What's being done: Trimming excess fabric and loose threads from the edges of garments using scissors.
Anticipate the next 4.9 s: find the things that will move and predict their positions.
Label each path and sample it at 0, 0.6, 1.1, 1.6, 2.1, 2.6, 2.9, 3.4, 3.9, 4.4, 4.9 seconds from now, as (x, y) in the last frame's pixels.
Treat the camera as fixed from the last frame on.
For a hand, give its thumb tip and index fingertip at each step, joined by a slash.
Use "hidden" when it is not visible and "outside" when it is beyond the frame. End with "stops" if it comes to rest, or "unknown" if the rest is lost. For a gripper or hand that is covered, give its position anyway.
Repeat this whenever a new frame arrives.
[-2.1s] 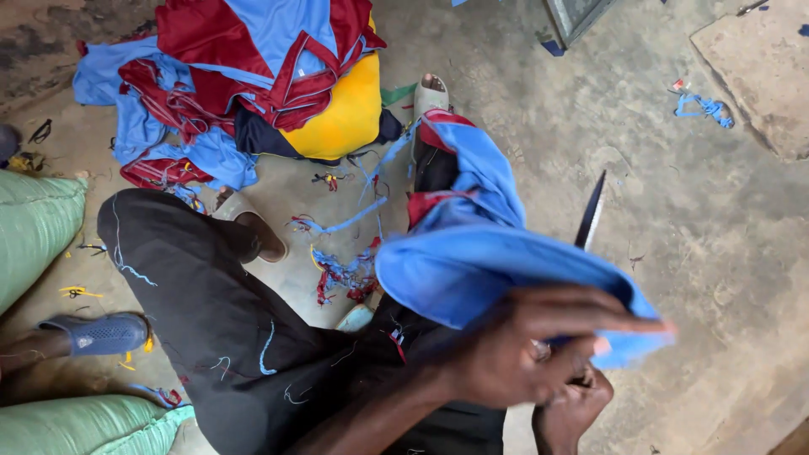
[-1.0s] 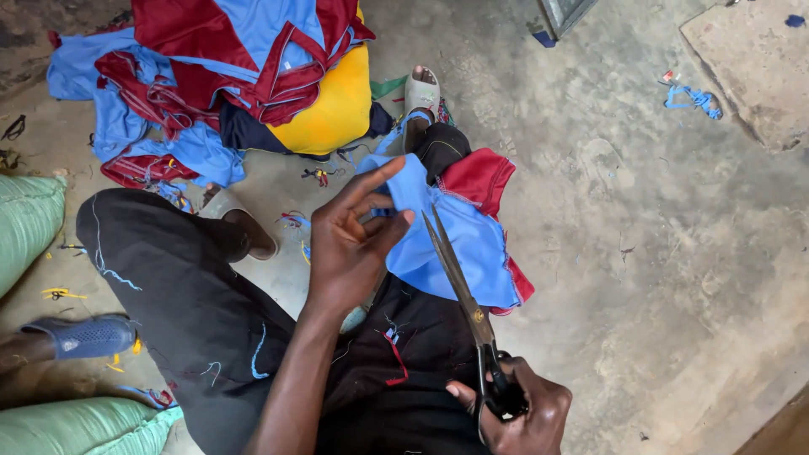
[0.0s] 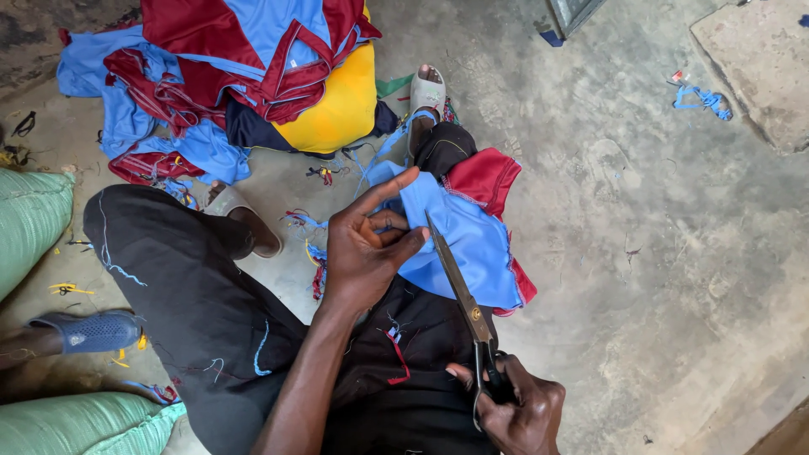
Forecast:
large black-handled tailor's scissors: (474, 315) (471, 313) (467, 310) (468, 310) (465, 310) stops
left hand: (427, 241)/(413, 171) (421, 228)/(419, 189) (428, 250)/(413, 179) (426, 241)/(421, 192) (428, 266)/(411, 180) (437, 275)/(418, 189) (423, 255)/(404, 176) (435, 280)/(413, 179) (417, 246)/(404, 182) (405, 234)/(403, 195) (417, 251)/(409, 193)
right hand: (465, 373)/(492, 388) (460, 370)/(492, 388) (463, 369)/(491, 382) (458, 369)/(489, 387) (473, 381)/(483, 384) (451, 366)/(487, 386) (438, 371)/(486, 383) (439, 367)/(486, 381) (445, 368)/(492, 385) (467, 373)/(484, 384) (468, 372)/(487, 381)

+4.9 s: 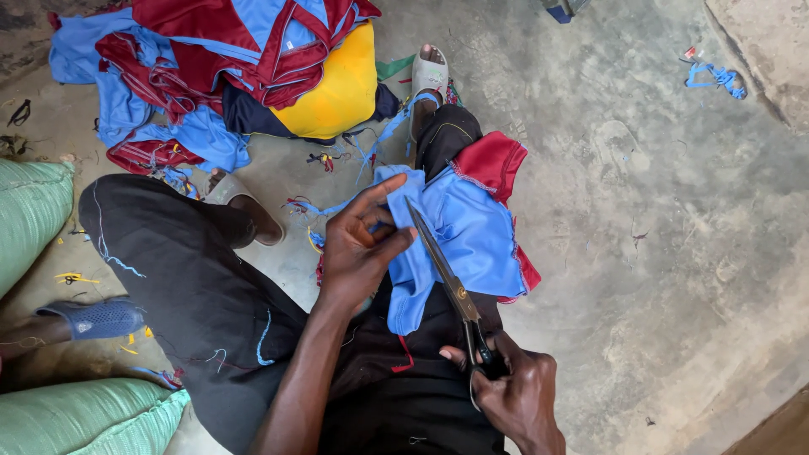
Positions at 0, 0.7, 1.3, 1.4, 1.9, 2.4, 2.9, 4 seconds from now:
large black-handled tailor's scissors: (460, 294) (462, 293) (461, 296) (463, 298) (467, 291) (469, 293) (470, 292) (545, 219)
light blue and maroon V-neck jersey: (463, 225) (464, 225) (465, 225) (463, 225) (467, 225) (466, 225) (468, 226) (453, 243)
left hand: (414, 239)/(405, 180) (419, 243)/(399, 170) (398, 210)/(399, 185) (398, 210)/(398, 184) (412, 219)/(412, 193) (412, 221)/(406, 188) (424, 239)/(407, 185) (407, 254)/(418, 232)
right hand: (467, 361)/(486, 370) (445, 355)/(488, 369) (458, 353)/(484, 359) (458, 355)/(488, 364) (454, 349)/(492, 356) (473, 356)/(491, 362) (461, 354)/(494, 361) (507, 293)/(516, 284)

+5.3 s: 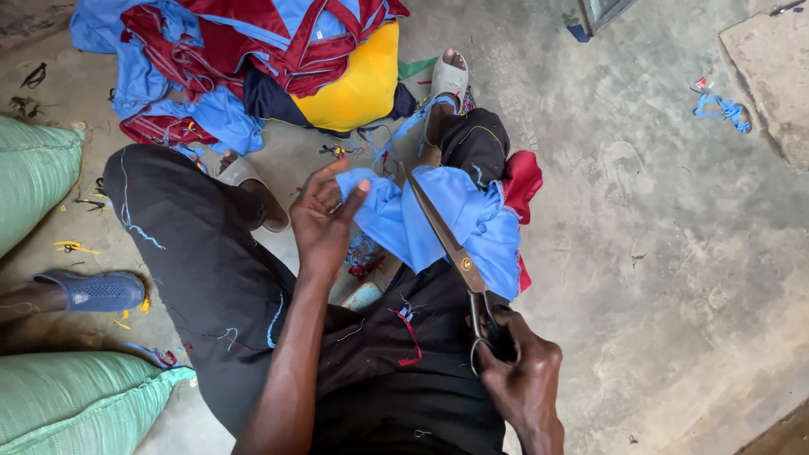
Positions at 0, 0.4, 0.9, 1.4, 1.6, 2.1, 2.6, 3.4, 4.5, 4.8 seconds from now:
left hand: (364, 192)/(347, 162) (357, 184)/(370, 181) (383, 194)/(368, 160) (374, 189)/(366, 167) (379, 191)/(373, 172) (394, 203)/(394, 182) (380, 197)/(382, 182) (380, 197)/(380, 183) (382, 199)/(381, 171) (377, 197)/(378, 167)
right hand: (482, 348)/(488, 321) (488, 349)/(499, 319) (483, 342)/(500, 311) (466, 335)/(484, 316) (464, 332)/(480, 318) (477, 347)/(494, 322) (491, 350)/(509, 322) (485, 332)/(500, 321) (490, 337)/(499, 321) (487, 342)/(496, 320)

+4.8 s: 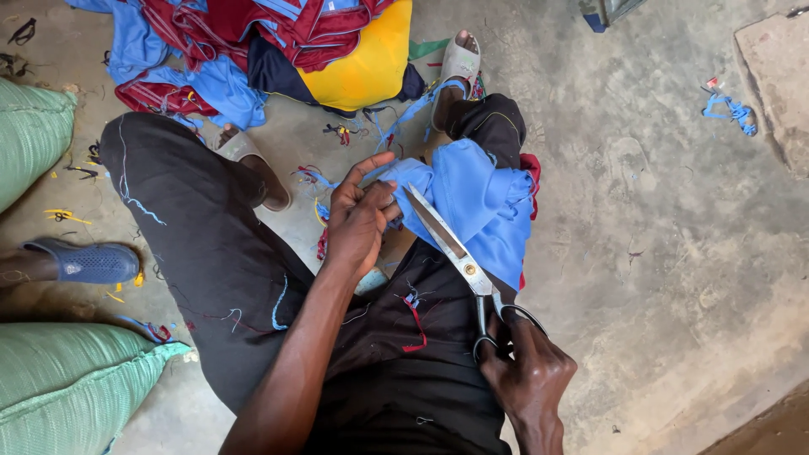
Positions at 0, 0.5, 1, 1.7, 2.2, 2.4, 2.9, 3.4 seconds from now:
large black-handled tailor's scissors: (469, 269) (465, 270) (461, 261) (465, 257) (464, 267) (462, 260) (447, 311) (411, 372)
light blue and maroon V-neck jersey: (475, 203) (475, 206) (477, 207) (472, 206) (472, 207) (467, 203) (458, 200) (461, 211)
left hand: (390, 186)/(391, 156) (392, 189)/(391, 162) (403, 196)/(401, 169) (362, 168)/(375, 178) (385, 174)/(391, 179) (388, 179)/(395, 185) (370, 182)/(372, 156) (365, 198)/(366, 174)
right hand: (492, 337)/(503, 315) (486, 343)/(494, 316) (479, 335)/(489, 305) (486, 332)/(493, 301) (484, 323)/(500, 311) (484, 331)/(495, 307) (492, 380)/(491, 345) (478, 424)/(474, 395)

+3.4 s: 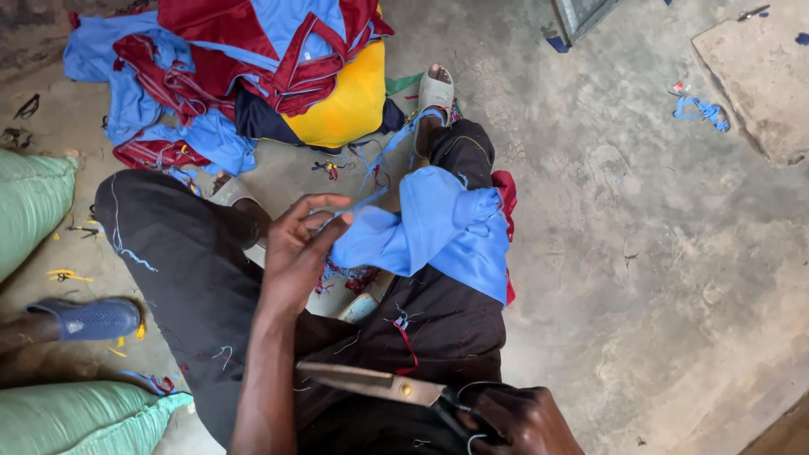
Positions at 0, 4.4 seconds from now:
large black-handled tailor's scissors: (407, 391) (424, 399)
light blue and maroon V-neck jersey: (440, 229) (444, 330)
right hand: (476, 440)/(471, 410) (630, 308)/(630, 287)

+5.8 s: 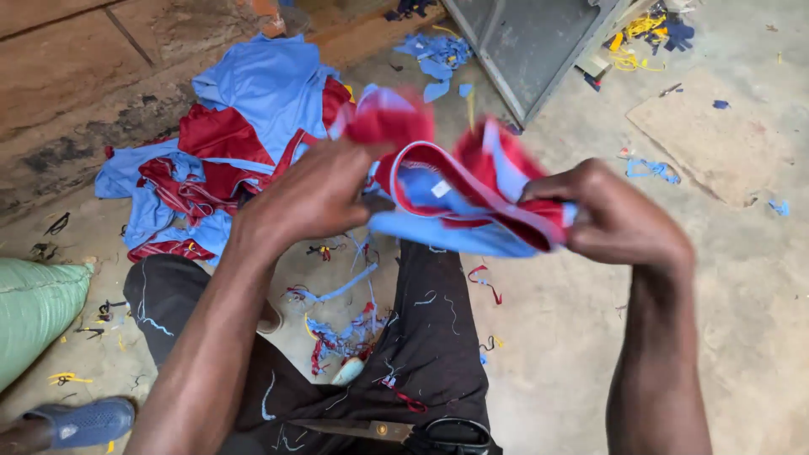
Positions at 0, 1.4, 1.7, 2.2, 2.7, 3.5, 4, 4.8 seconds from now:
light blue and maroon V-neck jersey: (449, 196) (390, 263) (353, 285) (313, 233) (289, 193) (259, 143) stops
light blue and maroon jersey: (209, 235) (209, 235) (209, 235) (209, 235) (209, 235) (209, 235) (220, 248) (275, 254)
left hand: (370, 204)/(380, 176) (282, 225)/(313, 186) (266, 269)/(268, 253) (253, 194)/(246, 192) (169, 101)/(157, 101) (258, 309)/(244, 305) (254, 300)/(258, 300) (352, 262)/(354, 257)
right hand: (532, 235)/(529, 224) (496, 224)/(510, 230) (458, 234)/(468, 244) (343, 183)/(356, 178) outside/(359, 17) (323, 250)/(323, 246) (331, 261)/(330, 260) (361, 250)/(340, 226)

